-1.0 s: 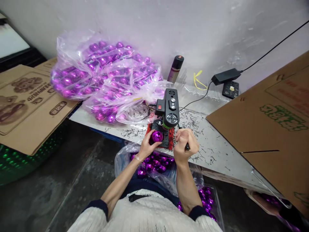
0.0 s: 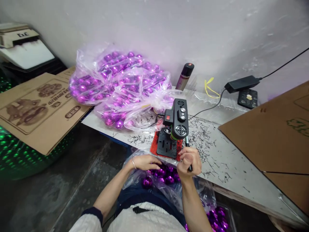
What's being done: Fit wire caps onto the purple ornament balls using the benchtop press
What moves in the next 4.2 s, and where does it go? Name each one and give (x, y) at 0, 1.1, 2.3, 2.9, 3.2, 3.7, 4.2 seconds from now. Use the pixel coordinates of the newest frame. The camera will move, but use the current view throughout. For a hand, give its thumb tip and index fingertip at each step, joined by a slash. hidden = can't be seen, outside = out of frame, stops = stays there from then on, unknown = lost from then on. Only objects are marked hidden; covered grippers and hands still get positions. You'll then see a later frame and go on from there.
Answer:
purple ornament ball: hidden (150, 117) (168, 141) (169, 143) (169, 142) (167, 142) hidden
black-handled press lever: (189, 160) (188, 159) (188, 159) (186, 160) (185, 159) (195, 158) (189, 159)

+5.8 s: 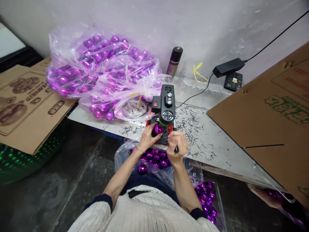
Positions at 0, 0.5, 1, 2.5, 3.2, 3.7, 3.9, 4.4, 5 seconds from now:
clear plastic bag of purple balls with yellow tie: (119, 101) (119, 101) (119, 101) (119, 101) (119, 101) (119, 101) (119, 101) (119, 101) (124, 76)
left hand: (162, 134)/(158, 124) (162, 134)/(158, 123) (162, 135)/(159, 124) (162, 135)/(159, 124) (159, 138)/(155, 127) (152, 156)/(152, 151) (156, 151)/(154, 150) (137, 131)/(141, 129) (134, 81)/(134, 75)

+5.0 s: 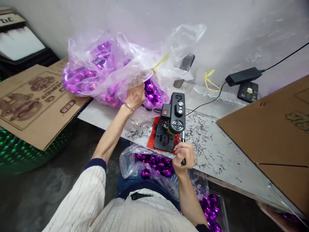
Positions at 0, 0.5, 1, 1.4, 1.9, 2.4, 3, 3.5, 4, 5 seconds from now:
purple ornament ball: hidden hidden hidden (142, 133) (151, 144) (150, 139) (163, 133) (165, 136) stops
clear plastic bag of purple balls with yellow tie: (135, 81) (130, 103) (127, 106) stops
left hand: (144, 86)/(143, 79) (146, 108)/(150, 100) unknown

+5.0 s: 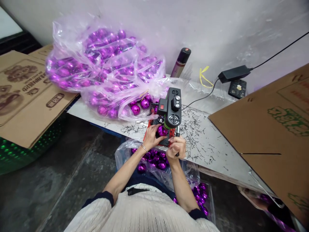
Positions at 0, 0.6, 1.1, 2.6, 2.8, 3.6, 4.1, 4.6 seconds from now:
purple ornament ball: (163, 131) (161, 139) hidden hidden hidden hidden hidden hidden
purple ornament ball: (136, 110) (136, 110) (136, 110) (160, 132) (162, 130) (163, 131) (161, 134) hidden
black-handled press lever: (177, 146) (186, 142) (181, 145) (185, 144) (185, 145) (177, 146) (187, 143) (181, 145)
left hand: (166, 136)/(161, 124) (165, 149)/(160, 133) (143, 120)/(144, 115) (163, 137)/(160, 125) (164, 136)/(161, 125) (165, 137)/(162, 125) (164, 142)/(161, 128) (145, 117)/(149, 111)
right hand: (177, 146)/(170, 147) (183, 136)/(176, 143) (179, 140)/(172, 146) (183, 137)/(176, 144) (183, 138)/(175, 144) (176, 147)/(169, 147) (184, 136)/(176, 143) (179, 140)/(172, 146)

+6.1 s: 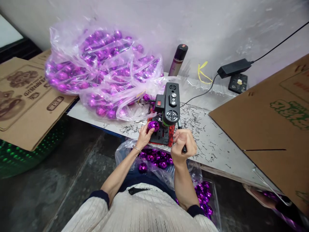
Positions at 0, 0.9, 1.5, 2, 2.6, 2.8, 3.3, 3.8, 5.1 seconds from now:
purple ornament ball: (154, 126) (162, 129) (162, 129) (162, 130) hidden hidden hidden hidden hidden
purple ornament ball: (153, 108) (153, 108) (153, 108) (153, 108) (153, 108) (153, 107) (143, 108) (147, 132) (161, 130)
black-handled press lever: (182, 142) (182, 143) (176, 145) (174, 146) (179, 144) stops
left hand: (154, 128)/(152, 122) (164, 135)/(160, 123) (164, 135)/(160, 124) (165, 135)/(161, 124) (154, 141)/(152, 130) (154, 109)/(156, 108) (147, 109)/(143, 102) (150, 134)/(149, 127) (164, 134)/(160, 124)
right hand: (180, 134)/(173, 142) (179, 137)/(172, 143) (175, 145)/(168, 147) (174, 143)/(168, 147) (177, 138)/(170, 145) stops

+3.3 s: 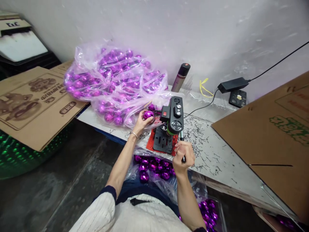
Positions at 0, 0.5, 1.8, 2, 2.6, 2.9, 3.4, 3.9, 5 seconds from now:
purple ornament ball: (149, 116) (152, 139) (165, 138) (165, 138) (165, 138) (165, 138) (163, 165) hidden hidden
purple ornament ball: (152, 108) (152, 108) (152, 108) (152, 108) (152, 108) (152, 108) (152, 108) (152, 107) (164, 137)
black-handled press lever: (183, 152) (184, 151) (184, 152) (183, 152) (180, 153) (178, 153) (185, 151) (182, 153) (189, 149)
left hand: (153, 117)/(148, 110) (154, 141)/(153, 135) (167, 143)/(164, 132) (168, 143)/(164, 132) (168, 143)/(164, 133) (168, 144)/(164, 133) (166, 177)/(164, 156) (152, 111)/(153, 106) (166, 144)/(161, 133)
right hand: (181, 146)/(175, 153) (182, 145)/(176, 152) (181, 146)/(175, 152) (181, 146)/(175, 153) (179, 152)/(172, 154) (176, 153)/(170, 154) (183, 145)/(177, 151) (180, 148)/(174, 154) (187, 141)/(180, 148)

